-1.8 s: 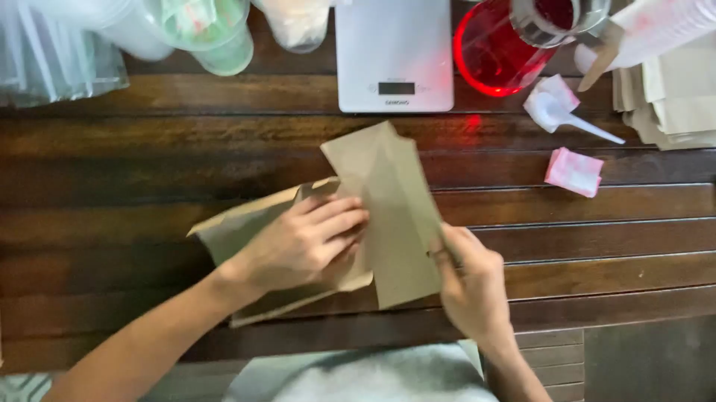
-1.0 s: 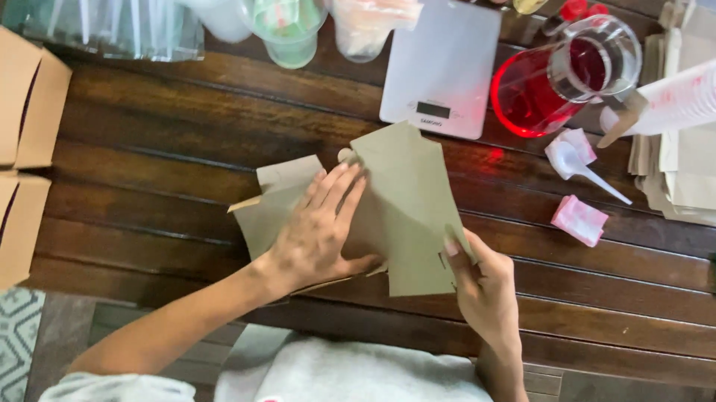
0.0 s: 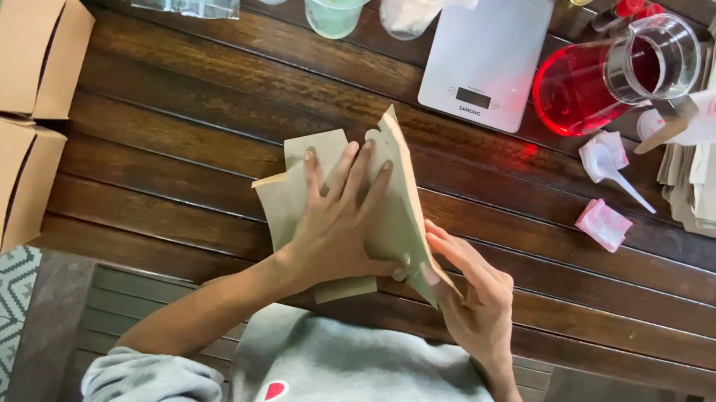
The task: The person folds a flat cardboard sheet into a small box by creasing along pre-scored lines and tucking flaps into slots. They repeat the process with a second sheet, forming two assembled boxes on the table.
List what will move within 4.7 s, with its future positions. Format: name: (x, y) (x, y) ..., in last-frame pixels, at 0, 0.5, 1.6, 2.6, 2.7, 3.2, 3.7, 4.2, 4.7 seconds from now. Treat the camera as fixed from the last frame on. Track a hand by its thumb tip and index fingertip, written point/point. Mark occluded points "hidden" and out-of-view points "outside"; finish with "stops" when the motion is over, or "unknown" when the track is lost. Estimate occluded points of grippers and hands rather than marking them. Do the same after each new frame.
flat brown cardboard box blank: (356, 212) (342, 214) (335, 212) (341, 209) (343, 210) (384, 229) (399, 241) (410, 206) (411, 201)
left hand: (402, 270)/(391, 163) (401, 268)/(384, 161) (304, 149)/(313, 130) (359, 329)/(346, 306) (359, 293)/(351, 271) (369, 256)/(370, 210) (404, 194)/(396, 177) (418, 164)/(413, 150) (410, 161)/(390, 148)
right hand: (428, 267)/(428, 239) (428, 272)/(422, 245) (367, 270)/(359, 243) (359, 312)/(366, 241) (374, 300)/(367, 242) (413, 251)/(424, 209) (419, 201)/(420, 174) (422, 179)/(432, 162) (424, 174)/(446, 160)

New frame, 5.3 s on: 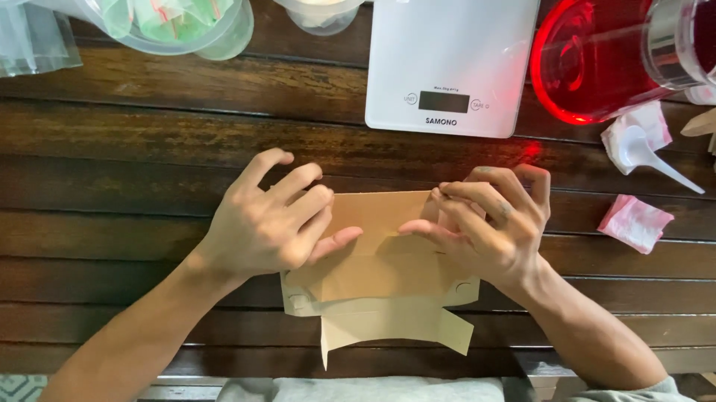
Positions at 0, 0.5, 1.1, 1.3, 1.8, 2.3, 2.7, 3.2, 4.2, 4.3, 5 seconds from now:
flat brown cardboard box blank: (380, 266) (381, 272) (381, 273) (383, 273) (381, 273) (383, 271) (382, 269) (383, 274) (383, 269) (383, 270) (393, 282)
left hand: (368, 224)/(311, 212) (359, 241)/(385, 188) (365, 231)/(337, 211) (369, 234)/(341, 203) (376, 228)/(394, 187) (362, 225)/(367, 194) (371, 233)/(350, 199) (367, 225)/(395, 200) (370, 238)/(379, 191) (376, 240)/(362, 197) (364, 264)/(409, 227)
right hand: (389, 228)/(445, 214) (392, 223)/(400, 208) (383, 229)/(430, 210) (385, 229)/(447, 215) (396, 219)/(397, 199) (389, 224)/(428, 212) (390, 231)/(440, 213) (398, 225)/(418, 203) (403, 237)/(440, 210) (403, 236)/(442, 209) (406, 236)/(425, 206)

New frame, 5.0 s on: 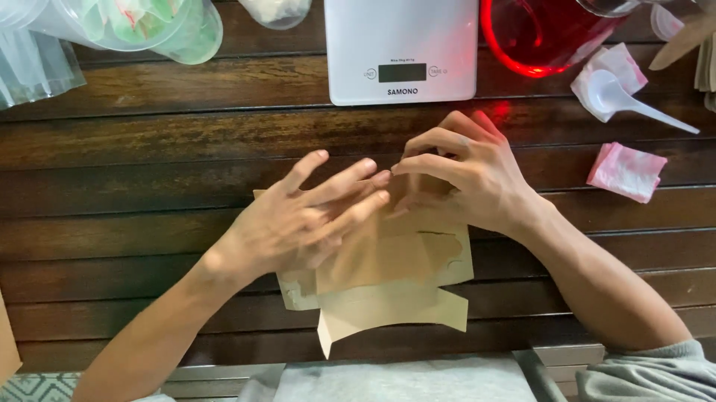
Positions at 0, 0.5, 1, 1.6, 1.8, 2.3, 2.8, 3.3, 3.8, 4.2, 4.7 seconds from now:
flat brown cardboard box blank: (377, 251) (377, 258) (370, 259) (355, 260) (352, 261) (351, 262) (360, 263) (365, 260) (362, 262) (360, 261) (354, 262)
left hand: (353, 241)/(385, 196) (348, 222)/(345, 197) (320, 221)/(305, 201) (310, 215)/(294, 192) (301, 209)/(292, 192) (307, 223)/(278, 205) (369, 242)/(348, 177) (371, 227)/(364, 181) (314, 225)/(309, 191) (304, 229)/(293, 205) (301, 229)/(290, 210)
right hand: (385, 205)/(396, 172) (387, 210)/(398, 181) (392, 211)/(397, 179) (348, 261)/(324, 193) (312, 267)/(313, 190) (353, 258)/(363, 182) (378, 233)/(395, 181) (379, 231)/(397, 181) (374, 232)/(396, 186) (375, 239)/(362, 187) (324, 255)/(307, 198)

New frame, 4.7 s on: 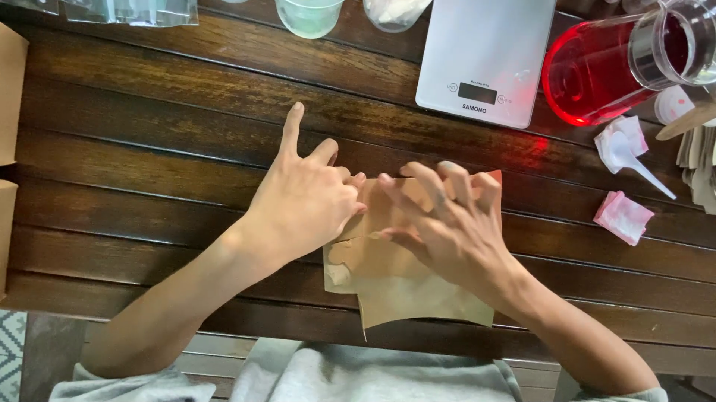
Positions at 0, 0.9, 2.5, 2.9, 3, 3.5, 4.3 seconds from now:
flat brown cardboard box blank: (408, 248) (414, 253) (347, 216) (344, 208) (333, 208) (335, 206) (345, 200)
left hand: (362, 209)/(348, 191) (403, 242)/(381, 168) unknown
right hand: (381, 236)/(382, 179) (456, 253)/(477, 216) (435, 306)/(438, 275) (419, 298)/(410, 279) (417, 295)/(411, 280) (412, 277)/(423, 265) (405, 287)/(367, 289)

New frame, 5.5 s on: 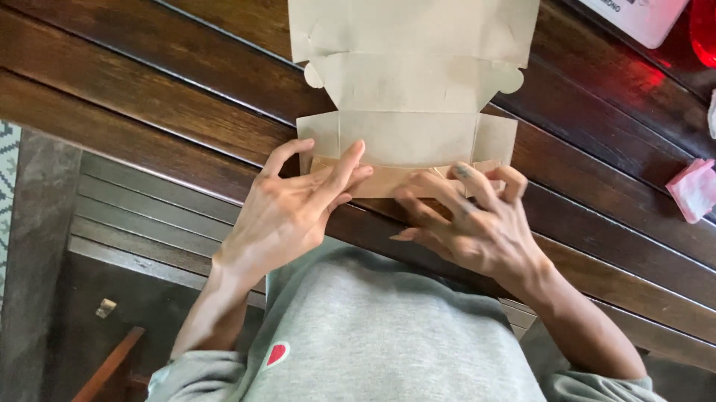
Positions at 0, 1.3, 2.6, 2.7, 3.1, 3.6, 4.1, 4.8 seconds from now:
flat brown cardboard box blank: (408, 85) (308, 121) (306, 109) (307, 109) (305, 111) (306, 108) stops
left hand: (330, 184)/(356, 147) (409, 196)/(428, 140) (406, 201)/(429, 127) (406, 202)/(431, 127) (415, 189)/(430, 127) (412, 210)/(431, 127) (403, 193)/(427, 126) (418, 182)/(427, 115)
right hand: (396, 231)/(401, 189) (471, 187)/(470, 188) (457, 109)/(509, 63) (455, 99)/(513, 53) (482, 124)/(495, 87) (394, 203)/(448, 126) (394, 237)/(414, 175) (398, 237)/(432, 161)

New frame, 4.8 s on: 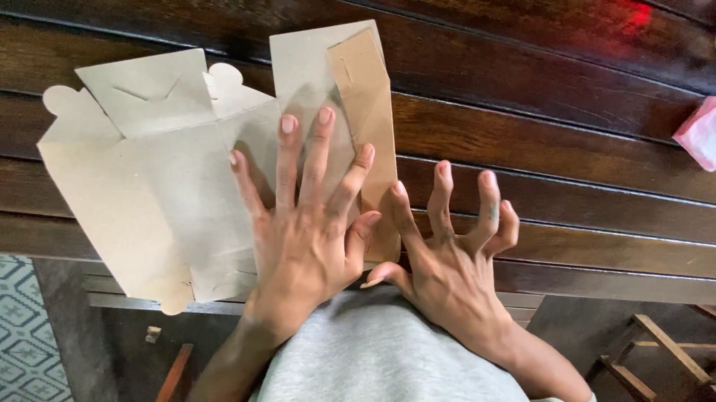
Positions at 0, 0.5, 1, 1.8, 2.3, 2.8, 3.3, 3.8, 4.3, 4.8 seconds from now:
flat brown cardboard box blank: (229, 170) (231, 173) (236, 178) (238, 175) (235, 181) (233, 182) (231, 182) stops
left hand: (383, 212)/(372, 142) (369, 245)/(374, 143) (381, 226)/(366, 131) (381, 216)/(366, 131) (381, 215)/(365, 131) (369, 233)/(365, 135) (371, 218)/(358, 136) (379, 218)/(363, 134) stops
right hand: (371, 282)/(393, 186) (354, 249)/(390, 124) (343, 236)/(390, 109) (404, 270)/(415, 231) (406, 216)/(401, 189) (348, 223)/(386, 95) (318, 175)/(386, 105) (369, 173)/(381, 128) (389, 164)/(391, 133) (393, 156)/(398, 146)

